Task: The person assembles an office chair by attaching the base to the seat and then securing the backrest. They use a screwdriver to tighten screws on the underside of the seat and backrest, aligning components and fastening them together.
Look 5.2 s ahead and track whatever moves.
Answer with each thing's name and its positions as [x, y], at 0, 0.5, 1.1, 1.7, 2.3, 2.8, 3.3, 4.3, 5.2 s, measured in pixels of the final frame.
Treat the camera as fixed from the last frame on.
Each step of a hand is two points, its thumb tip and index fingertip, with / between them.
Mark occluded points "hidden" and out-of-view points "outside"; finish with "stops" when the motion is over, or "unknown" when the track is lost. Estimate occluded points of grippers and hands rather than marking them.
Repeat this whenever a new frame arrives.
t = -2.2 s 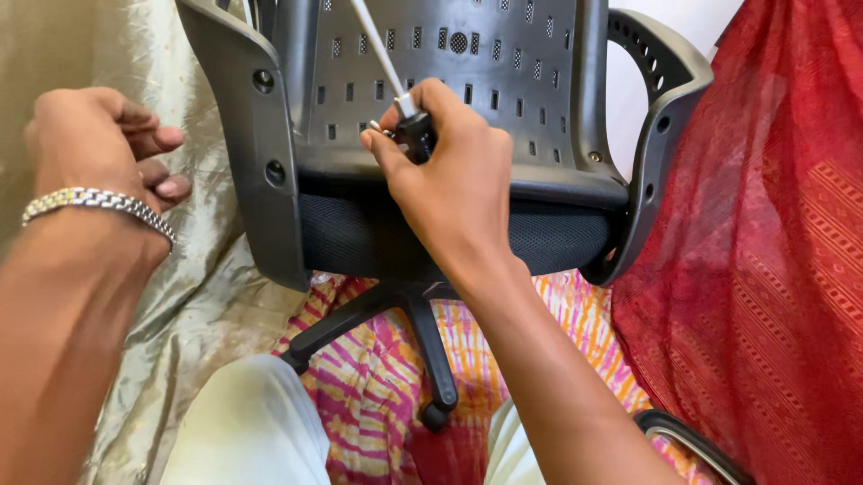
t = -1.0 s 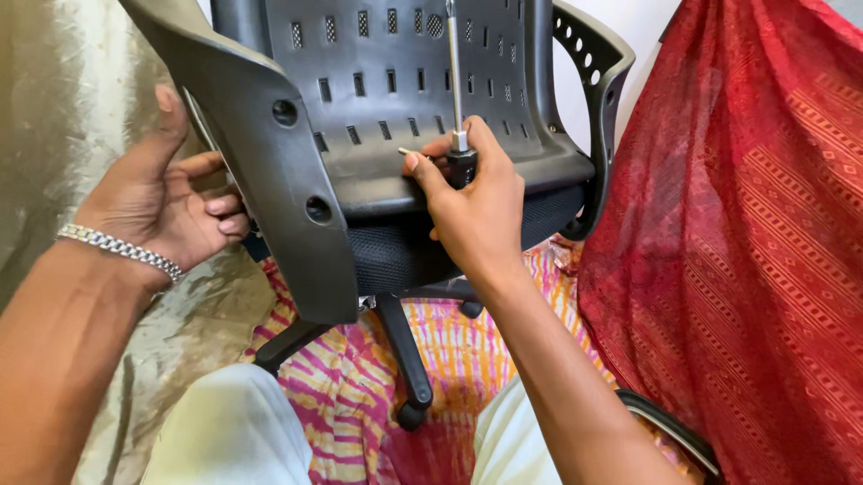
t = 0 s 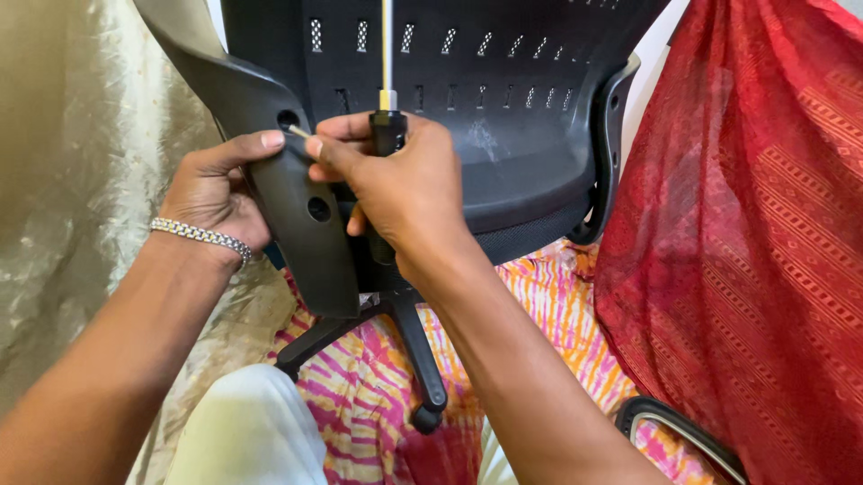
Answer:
black office chair: [431, 175] [436, 171] [434, 173] [439, 170] [435, 161] [422, 170] [437, 177] [439, 159] [437, 166]
black-handled screwdriver: [388, 119] [332, 105] [336, 92] [341, 90] [354, 95] [365, 170] [392, 212] [411, 177] [407, 193]
small silver screw: [299, 132] hidden hidden hidden hidden [304, 122] [323, 131] [332, 119] [332, 124]
left hand: [276, 136]/[291, 132] [275, 151]/[288, 137] [275, 154]/[295, 135] [264, 147]/[286, 130] [269, 116]/[324, 106] [278, 129]/[297, 123] [301, 135]/[309, 129] [304, 130]/[311, 117] [303, 140]/[312, 126]
right hand: [313, 139]/[324, 133] [282, 119]/[307, 117] [293, 119]/[311, 112] [299, 112]/[314, 106] [293, 115]/[325, 122] [359, 195]/[393, 143] [402, 238]/[416, 192] [435, 216]/[420, 167] [415, 196]/[435, 179]

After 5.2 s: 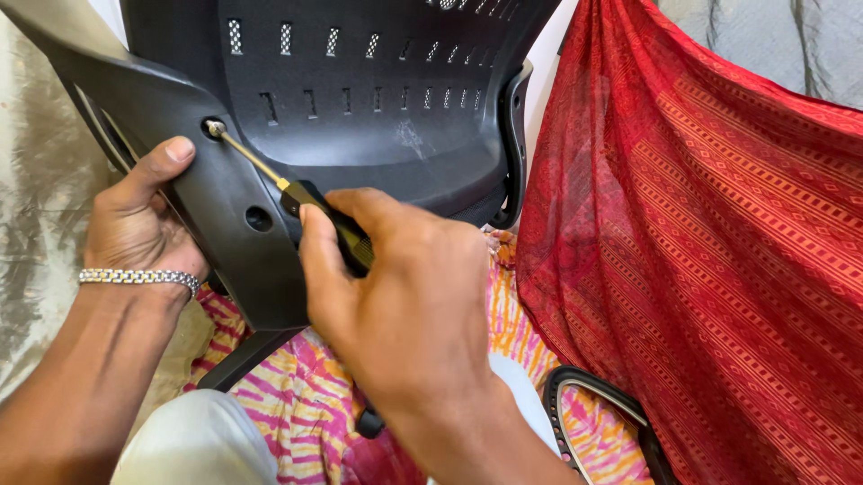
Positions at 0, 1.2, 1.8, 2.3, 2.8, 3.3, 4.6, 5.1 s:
black office chair: [337, 168] [343, 164] [345, 156] [353, 159] [350, 158] [348, 154] [322, 167] [321, 165]
black-handled screwdriver: [297, 197] [313, 214] [328, 187] [328, 195] [336, 188] [342, 163] [319, 165] [308, 169]
small silver screw: [214, 128] [230, 123] [235, 121] [239, 119] [235, 118] [230, 116] [212, 118] [209, 116]
left hand: [185, 146]/[198, 132] [204, 158]/[216, 128] [209, 156]/[225, 126] [210, 156]/[225, 126] [209, 151]/[224, 123] [203, 149]/[219, 121] stops
right hand: [306, 200]/[327, 182] [338, 222]/[351, 210] [342, 208]/[370, 180] [347, 216]/[374, 198] [373, 202]/[391, 204] [374, 179]/[421, 169] [349, 187]/[377, 150] [355, 204]/[378, 156]

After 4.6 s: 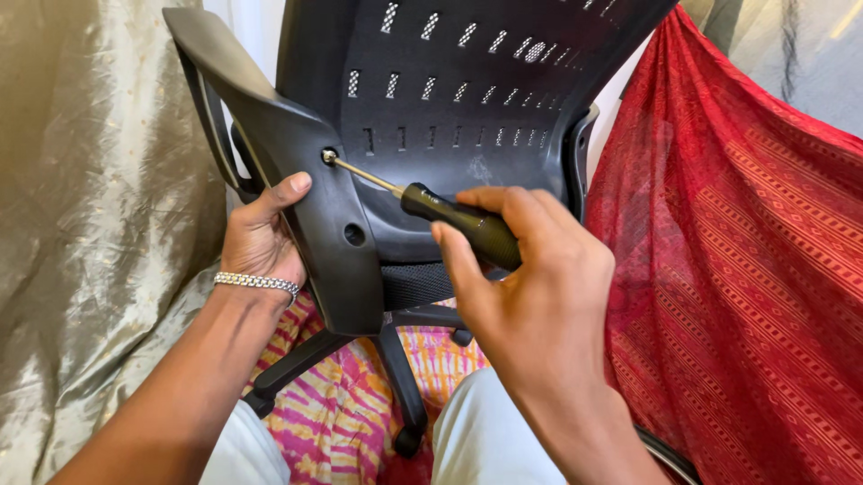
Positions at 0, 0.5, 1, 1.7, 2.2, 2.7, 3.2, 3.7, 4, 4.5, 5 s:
black-handled screwdriver: [421, 202] [412, 204] [406, 223] [421, 214] [417, 215] [421, 209] [426, 205] [427, 199] [428, 201] [431, 209] [423, 208]
right hand: [443, 222]/[470, 193] [446, 236]/[472, 199] [405, 257]/[449, 196] [434, 237]/[457, 216] [443, 249]/[456, 212] [425, 241]/[469, 202] [458, 214]/[479, 230] [454, 215]/[491, 203] [453, 220]/[493, 206] [474, 208]/[488, 236] [452, 222]/[486, 217]

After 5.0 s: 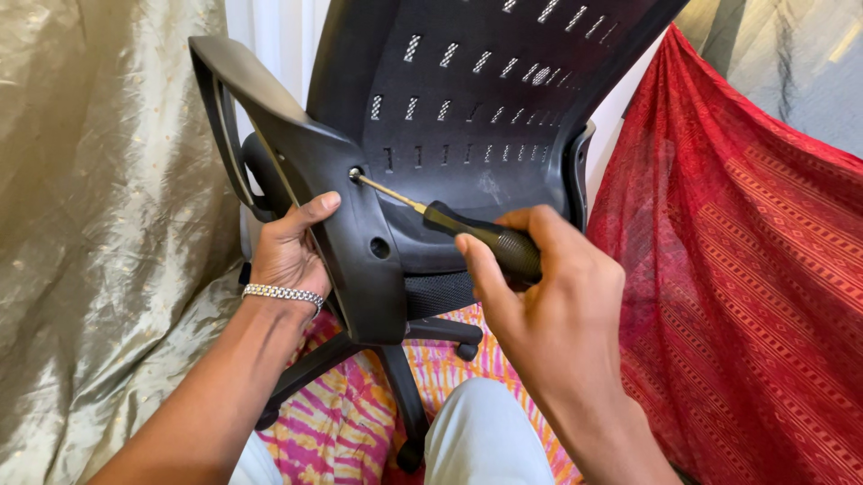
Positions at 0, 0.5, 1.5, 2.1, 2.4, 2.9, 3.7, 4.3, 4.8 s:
black-handled screwdriver: [442, 218] [428, 235] [417, 247] [419, 242] [424, 237] [423, 241] [430, 236] [420, 245] [407, 265]
right hand: [470, 232]/[502, 228] [444, 266]/[464, 231] [437, 239]/[427, 257] [437, 255]/[445, 260] [439, 262]/[459, 233] [414, 266]/[459, 241] [442, 261]/[461, 232] [419, 282]/[458, 252] [431, 256]/[406, 280]

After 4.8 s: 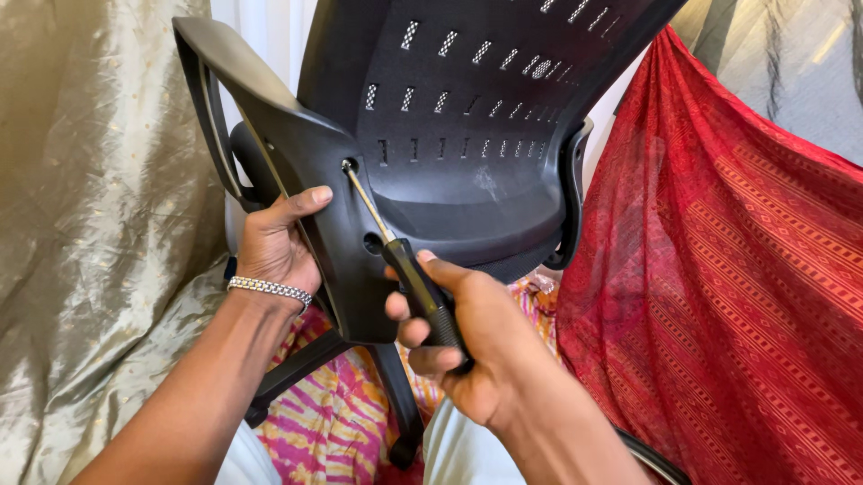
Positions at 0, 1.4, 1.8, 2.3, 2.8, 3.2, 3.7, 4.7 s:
black-handled screwdriver: [399, 257] [417, 239] [434, 222] [439, 219] [448, 208] [457, 202] [458, 199] [453, 194]
small silver screw: [348, 166] [359, 161] [362, 164] [363, 162] [365, 163] [366, 162] [364, 162] [369, 169]
left hand: [327, 193]/[337, 170] [334, 190]/[346, 169] [338, 191]/[350, 167] [339, 191]/[353, 168] [341, 191]/[352, 164] [340, 191]/[352, 161] [340, 192]/[352, 159] [346, 195]/[358, 163]
right hand: [423, 249]/[398, 273] [443, 242]/[428, 259] [452, 252]/[467, 222] [452, 228]/[473, 236] [492, 212]/[504, 227] [510, 249]/[548, 212] [520, 222]/[558, 212] [479, 217]/[538, 211]

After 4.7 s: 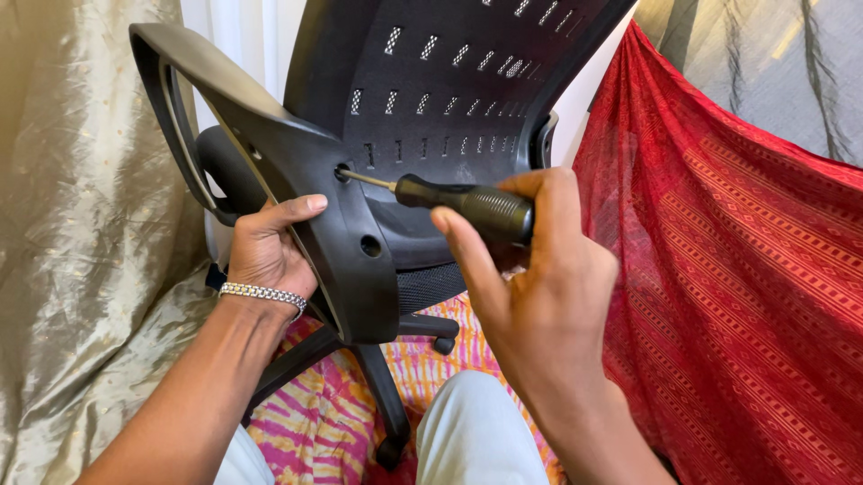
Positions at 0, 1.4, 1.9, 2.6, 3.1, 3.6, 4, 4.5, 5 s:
black office chair: [396, 209] [390, 209] [386, 209] [355, 201] [358, 199] [362, 198] [364, 200] stops
black-handled screwdriver: [423, 193] [427, 201] [429, 197] [332, 191] [345, 190] [353, 186] [357, 211] [357, 205] [359, 202]
left hand: [321, 200]/[332, 168] [314, 200]/[320, 171] [308, 198]/[317, 166] [237, 163]/[255, 153] [243, 164]/[263, 150] [248, 163]/[269, 148] [254, 167]/[274, 153] [259, 173]/[274, 154] [260, 174]/[275, 155]
right hand: [450, 213]/[505, 206] [472, 235]/[491, 197] [457, 229]/[514, 177] [313, 196]/[374, 194] [365, 191]/[398, 205] [373, 215]/[402, 191] [355, 237]/[409, 207] [368, 197]/[390, 197] [385, 232]/[389, 197]

